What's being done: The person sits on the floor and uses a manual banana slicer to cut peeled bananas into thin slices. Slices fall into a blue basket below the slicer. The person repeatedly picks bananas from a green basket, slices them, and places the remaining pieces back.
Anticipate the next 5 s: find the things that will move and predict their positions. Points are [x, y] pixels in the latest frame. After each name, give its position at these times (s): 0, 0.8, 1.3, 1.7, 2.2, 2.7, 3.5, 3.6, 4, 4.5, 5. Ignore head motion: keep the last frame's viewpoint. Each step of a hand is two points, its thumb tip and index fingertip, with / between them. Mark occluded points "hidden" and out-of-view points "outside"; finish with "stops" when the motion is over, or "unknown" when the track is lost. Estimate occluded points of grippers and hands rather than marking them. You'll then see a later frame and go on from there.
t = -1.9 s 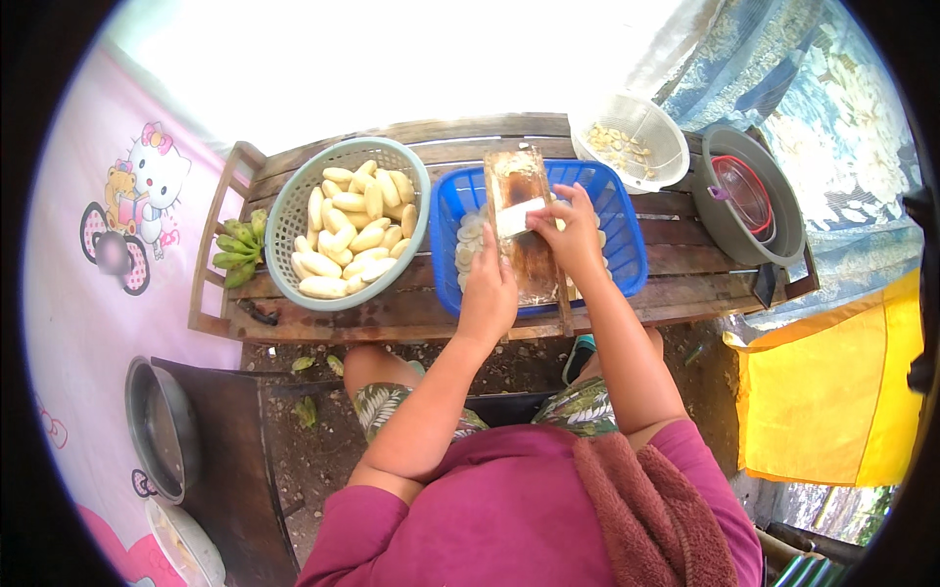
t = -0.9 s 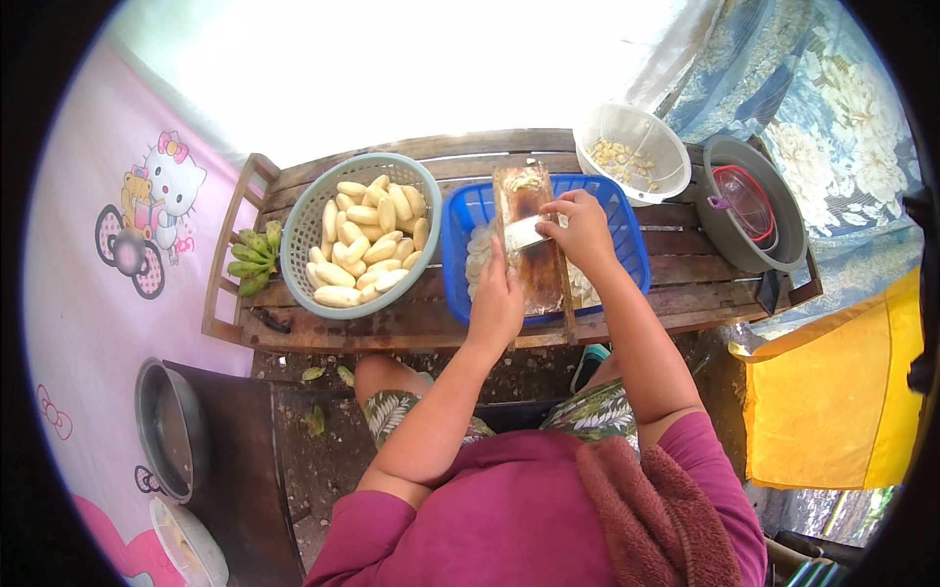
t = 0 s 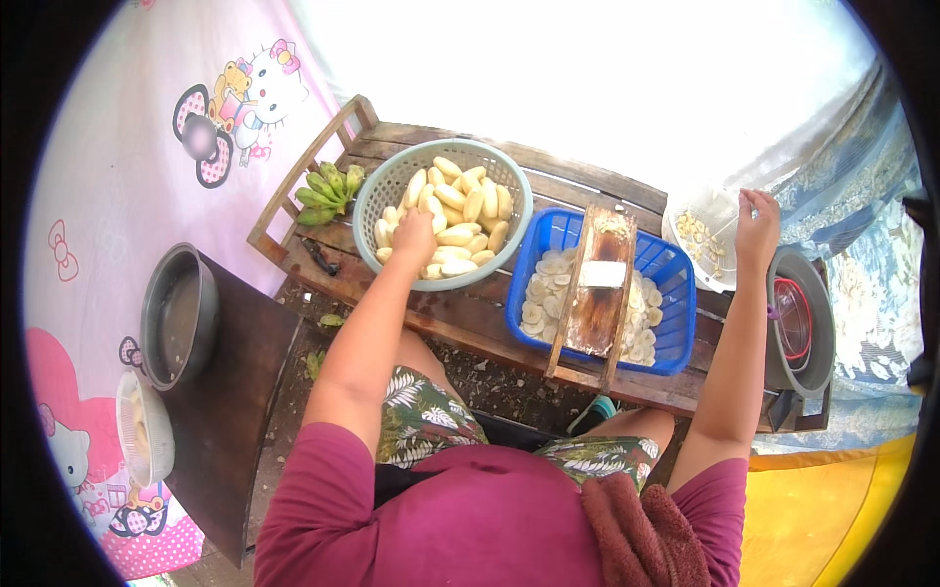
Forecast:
peeled banana: [423, 217] [630, 288] [620, 259] [615, 264] [605, 288] [602, 303] [612, 275] [600, 327] [615, 249] [617, 244] [620, 239]
left hand: [428, 233]/[430, 212] [585, 293]/[574, 252] [581, 295]/[571, 259] [581, 297]/[572, 260] [578, 301]/[570, 263] [580, 300]/[571, 264] [579, 296]/[571, 259] [580, 297]/[571, 260] [578, 297]/[569, 263] [577, 295]/[569, 259] [571, 289]/[565, 254]
right hand: [737, 195]/[738, 190] [626, 295]/[633, 266] [621, 263]/[625, 251] [620, 271]/[622, 258] [609, 290]/[613, 278] [607, 308]/[616, 295] [611, 279]/[619, 270] [603, 334]/[611, 317] [616, 256]/[621, 254] [614, 252]/[620, 246] [620, 239]/[628, 228]

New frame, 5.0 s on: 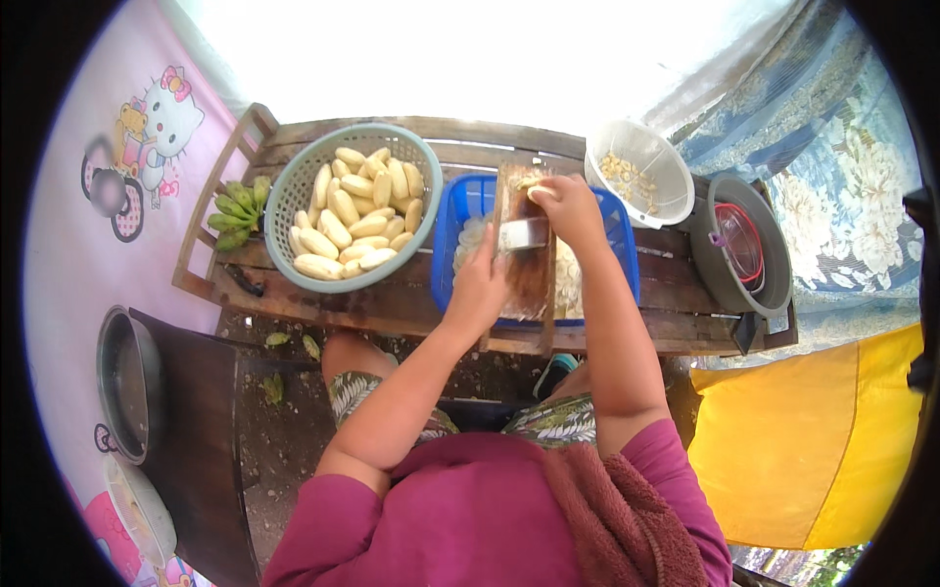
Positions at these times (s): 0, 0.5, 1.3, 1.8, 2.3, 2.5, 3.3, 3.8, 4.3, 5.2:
wooden banana slicer: [526, 249] [449, 185] [500, 239] [501, 237] [494, 240] [491, 241] [495, 244] stops
peeled banana: [540, 194] [513, 247] [511, 277] [511, 288] [499, 273] [493, 242] [504, 244] [506, 235] [498, 222] [499, 192]
left hand: [499, 255]/[486, 220] [416, 182]/[412, 156] [480, 257]/[460, 226] [480, 259]/[461, 228] [471, 259]/[454, 225] [467, 258]/[451, 228] [472, 258]/[455, 226] stops
right hand: [541, 193]/[549, 180] [527, 251]/[532, 239] [512, 282]/[518, 263] [512, 286]/[515, 271] [497, 280]/[506, 269] [489, 244]/[497, 240] [503, 250]/[508, 242] [508, 238]/[508, 225] [501, 223]/[505, 216] [500, 209]/[505, 198]

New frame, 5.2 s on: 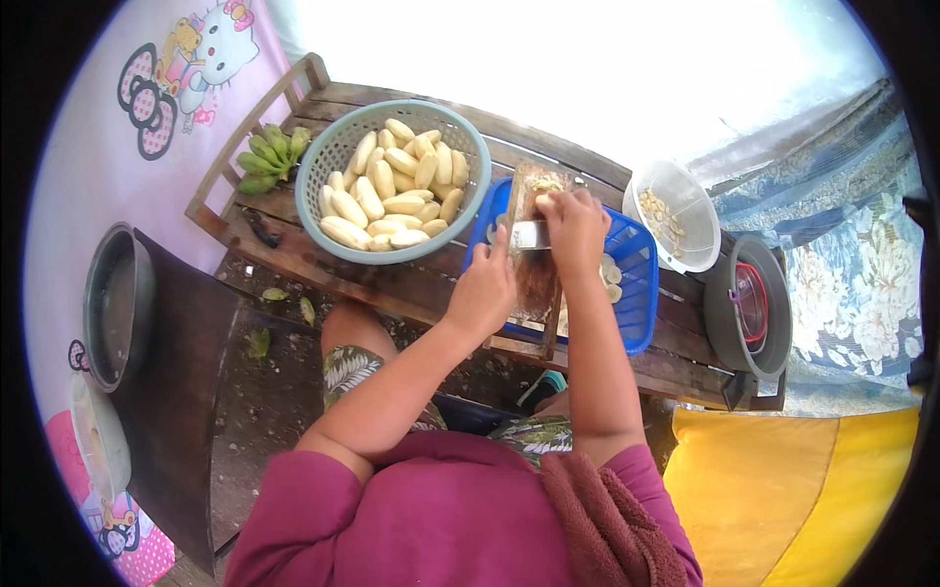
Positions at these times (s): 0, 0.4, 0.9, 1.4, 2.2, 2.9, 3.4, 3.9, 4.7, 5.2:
peeled banana: [545, 203] [536, 265] [531, 286] [532, 296] [547, 195] [544, 245] [546, 212] [549, 200] [540, 295] [543, 270]
right hand: [543, 219]/[549, 209] [542, 269]/[546, 256] [535, 286]/[540, 271] [537, 295]/[541, 280] [546, 200]/[551, 199] [543, 251]/[548, 240] [545, 223]/[552, 210] [549, 211]/[555, 198] [543, 295]/[549, 277] [545, 273]/[551, 255]

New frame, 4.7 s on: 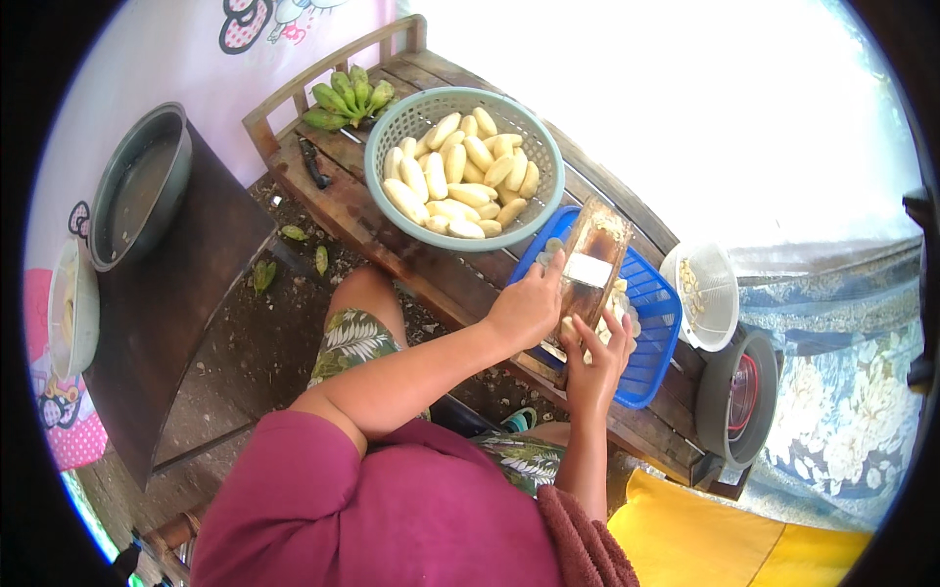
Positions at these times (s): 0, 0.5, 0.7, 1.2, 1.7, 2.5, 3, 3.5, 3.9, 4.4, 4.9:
peeled banana: [568, 326] [578, 303] [581, 290] [575, 307] [602, 247] [584, 295] [589, 278] [592, 270] [580, 301] [586, 282] [592, 268]
right hand: [572, 327]/[582, 312] [579, 307]/[590, 292] [581, 293]/[591, 278] [577, 309]/[587, 295] [603, 256]/[612, 240] [581, 301]/[591, 288] [582, 287]/[594, 271] [591, 265]/[601, 252] [576, 302]/[586, 288] [580, 284]/[588, 275] [586, 271]/[592, 263]

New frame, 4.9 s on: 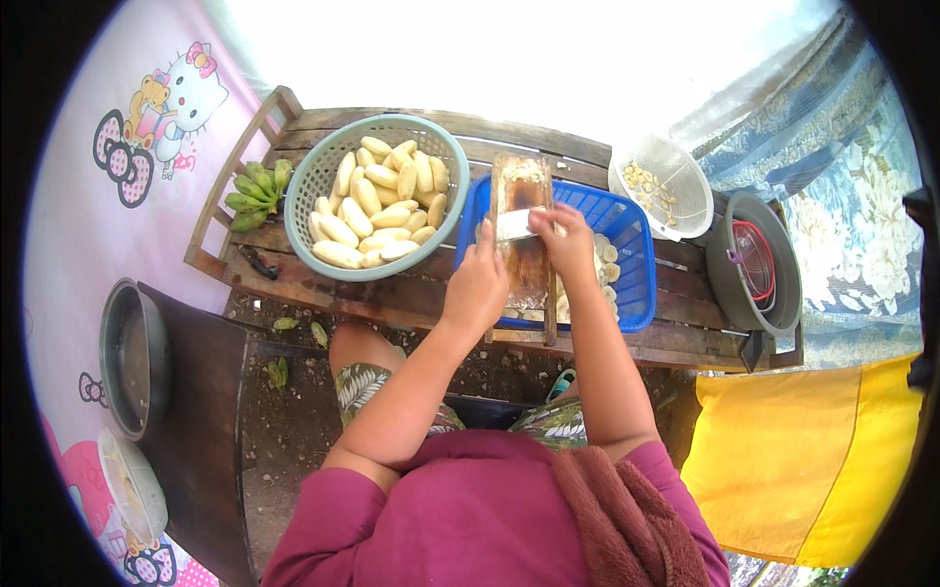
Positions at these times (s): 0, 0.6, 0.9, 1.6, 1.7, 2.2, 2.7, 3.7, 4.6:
peeled banana: [535, 220] [526, 245] [538, 220] hidden hidden hidden hidden hidden hidden
pale peeled banana: [398, 249] [398, 249] [398, 249] [402, 245] [398, 240] [527, 213] [537, 262] [531, 277] [520, 194]
left hand: [497, 254]/[482, 222] [498, 254]/[483, 222] [501, 257]/[485, 223] [395, 251]/[398, 235] [390, 240]/[392, 231] [514, 237]/[509, 215] [500, 259]/[490, 223] stops
right hand: [529, 225]/[533, 215] [524, 244]/[528, 237] [533, 219]/[536, 214] [514, 254]/[515, 244] [551, 244]/[548, 235] [531, 217]/[533, 198] [537, 264]/[541, 245] [535, 276]/[541, 262] [521, 197]/[527, 190]

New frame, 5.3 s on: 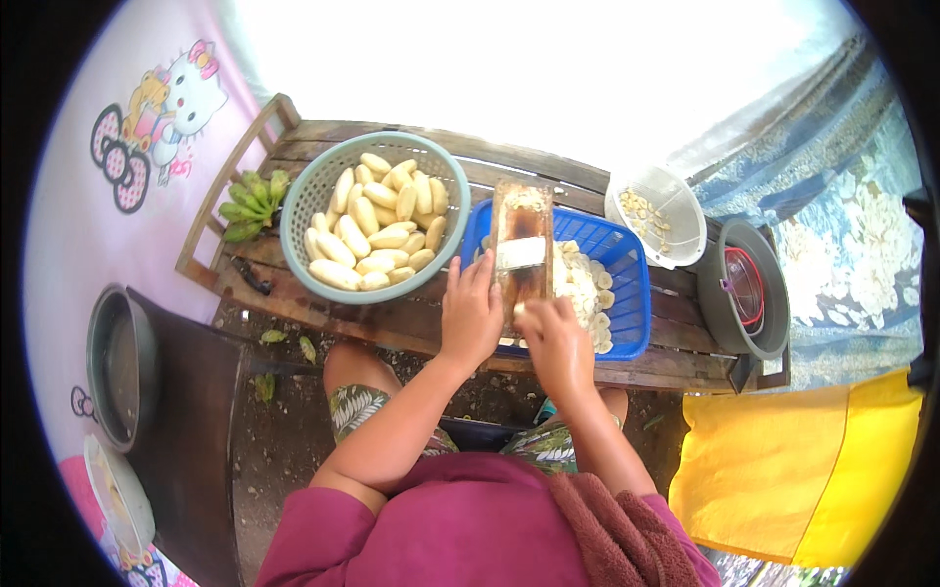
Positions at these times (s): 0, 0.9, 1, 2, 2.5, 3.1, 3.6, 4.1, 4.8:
pale peeled banana: [523, 311] [529, 225] [529, 238] [530, 215] [529, 211] [529, 214] [528, 211] [523, 217] [525, 243]
right hand: [523, 323]/[529, 307] [527, 212]/[529, 206] [529, 242]/[531, 232] [527, 217]/[531, 211] [529, 217]/[533, 214] [530, 221]/[532, 212] [528, 215]/[532, 213] [524, 234]/[524, 222] [529, 252]/[531, 237]

